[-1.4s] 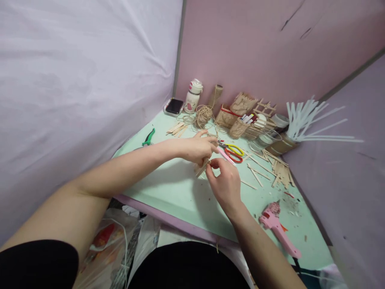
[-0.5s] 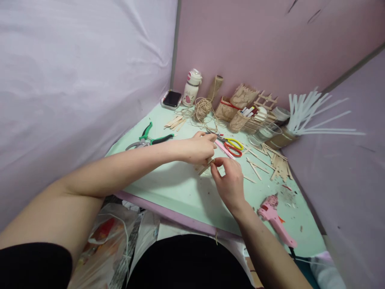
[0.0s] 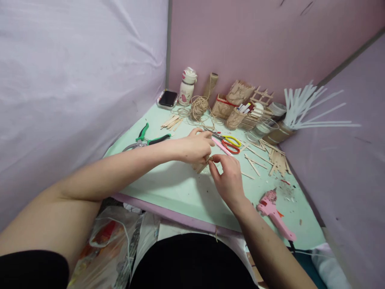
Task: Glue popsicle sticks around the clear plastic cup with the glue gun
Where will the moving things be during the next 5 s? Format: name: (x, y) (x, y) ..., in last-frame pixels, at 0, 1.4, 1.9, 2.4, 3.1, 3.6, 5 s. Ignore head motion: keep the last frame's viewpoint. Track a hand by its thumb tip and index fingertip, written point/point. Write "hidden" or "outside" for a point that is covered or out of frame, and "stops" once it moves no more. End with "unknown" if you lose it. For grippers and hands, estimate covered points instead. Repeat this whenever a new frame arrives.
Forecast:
clear plastic cup with popsicle sticks glued on: (201, 165) (219, 165) (219, 165) (220, 166) (222, 171) (222, 171) (211, 164)
left hand: (205, 159)/(200, 162) (218, 155)/(214, 161) (217, 154)/(213, 162) (217, 152)/(214, 158) (223, 161)/(223, 163) (224, 162)/(224, 164) (206, 167)/(210, 167)
right hand: (210, 161)/(210, 159) (235, 170)/(235, 173) (235, 169)/(238, 169) (243, 164)/(240, 166) (244, 166)/(241, 169) (245, 167)/(241, 170) (233, 172)/(232, 169)

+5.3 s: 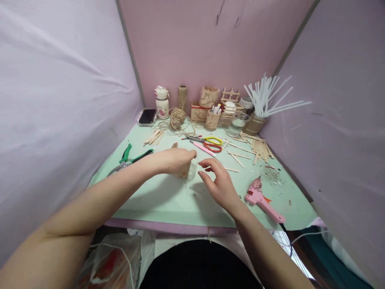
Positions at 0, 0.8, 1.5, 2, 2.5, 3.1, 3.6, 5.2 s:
clear plastic cup with popsicle sticks glued on: (187, 170) (181, 171) (184, 172) (186, 153) (195, 175) (195, 175) (193, 174) (160, 155)
left hand: (183, 172)/(193, 164) (182, 164)/(182, 169) (187, 167)/(182, 170) (188, 150)/(187, 152) (196, 169)/(194, 167) (195, 171)/(196, 171) (188, 162)/(192, 162) (146, 150)/(152, 140)
right hand: (201, 171)/(197, 165) (194, 169)/(186, 163) (197, 170)/(189, 159) (217, 162)/(216, 156) (209, 167)/(211, 166) (209, 170)/(211, 168) (221, 163)/(220, 161) unknown

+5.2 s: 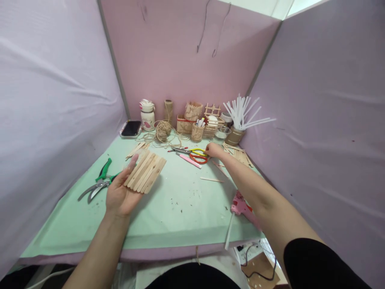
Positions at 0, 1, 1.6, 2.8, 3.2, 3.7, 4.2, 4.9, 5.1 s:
clear plastic cup with popsicle sticks glued on: (145, 171) (145, 172) (152, 177) (176, 197) (177, 199) stops
short popsicle stick: hidden hidden (193, 156) (185, 185) (186, 186) (185, 187) (185, 190) (184, 194) (183, 195)
left hand: (128, 166)/(136, 155) (131, 167)/(136, 156) (139, 172)/(147, 160) (172, 199)/(171, 178) (172, 200)/(170, 180) (172, 201)/(171, 181) (172, 202)/(171, 182) (164, 197)/(171, 183) (162, 198)/(170, 183)

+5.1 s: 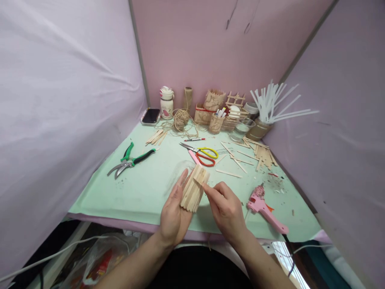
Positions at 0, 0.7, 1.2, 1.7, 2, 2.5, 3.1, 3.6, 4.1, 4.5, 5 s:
clear plastic cup with popsicle sticks glued on: (193, 187) (193, 187) (192, 187) (192, 187) (192, 188) (193, 186) (198, 190) (202, 193) (203, 195) (203, 195) (198, 189)
short popsicle stick: (199, 182) (196, 187) (195, 189) (194, 190) (194, 191) (202, 191) (200, 192) (209, 189) (216, 182) (216, 187) (243, 170)
left hand: (179, 182)/(187, 169) (180, 183)/(187, 170) (180, 182)/(187, 170) (179, 183)/(187, 171) (179, 183)/(186, 171) (175, 178)/(188, 168) (181, 182)/(193, 171) (189, 187)/(197, 176) (189, 187)/(198, 176) (189, 186)/(198, 175) (181, 175)/(189, 170)
right hand: (211, 191)/(201, 184) (209, 196)/(198, 188) (207, 197)/(196, 189) (208, 198)/(196, 191) (208, 200)/(195, 192) (212, 198)/(202, 194) (211, 196)/(206, 194) (220, 192)/(215, 194) (224, 189)/(220, 192) (225, 191)/(219, 194) (248, 178)/(245, 179)

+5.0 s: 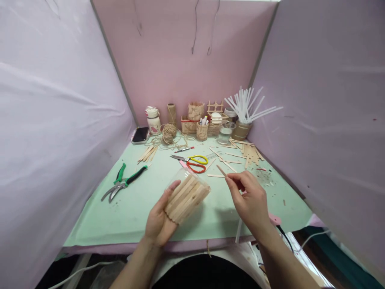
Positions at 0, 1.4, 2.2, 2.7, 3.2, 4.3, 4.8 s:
clear plastic cup with popsicle sticks glued on: (186, 197) (171, 185) (164, 193) (164, 195) hidden (178, 178) (181, 177)
short popsicle stick: (223, 172) (211, 187) hidden hidden (212, 186) stops
left hand: (168, 187)/(177, 181) (175, 203)/(162, 172) (173, 202)/(166, 178) (174, 204)/(170, 183) unknown
right hand: (229, 178)/(227, 180) (216, 185)/(216, 186) (144, 199)/(151, 166) (144, 196)/(152, 168) (143, 182)/(147, 148) (191, 196)/(191, 172) (206, 191)/(203, 177)

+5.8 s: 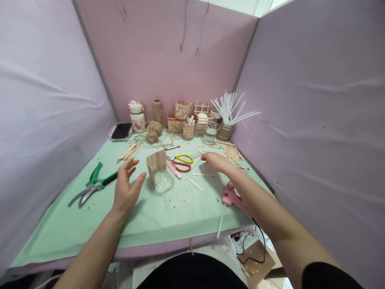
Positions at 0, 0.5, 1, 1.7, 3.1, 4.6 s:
long popsicle stick: hidden hidden (174, 200) (182, 210) (191, 203) (167, 212)
left hand: (145, 173)/(133, 158) (143, 173)/(136, 160) (177, 201)/(182, 199) (186, 212)/(189, 218) (188, 221)/(191, 213) (169, 212)/(174, 208)
right hand: (201, 165)/(201, 161) (204, 158)/(205, 156) (178, 209)/(184, 214) (182, 203)/(185, 205) (198, 183)/(197, 185) (188, 207)/(187, 214)

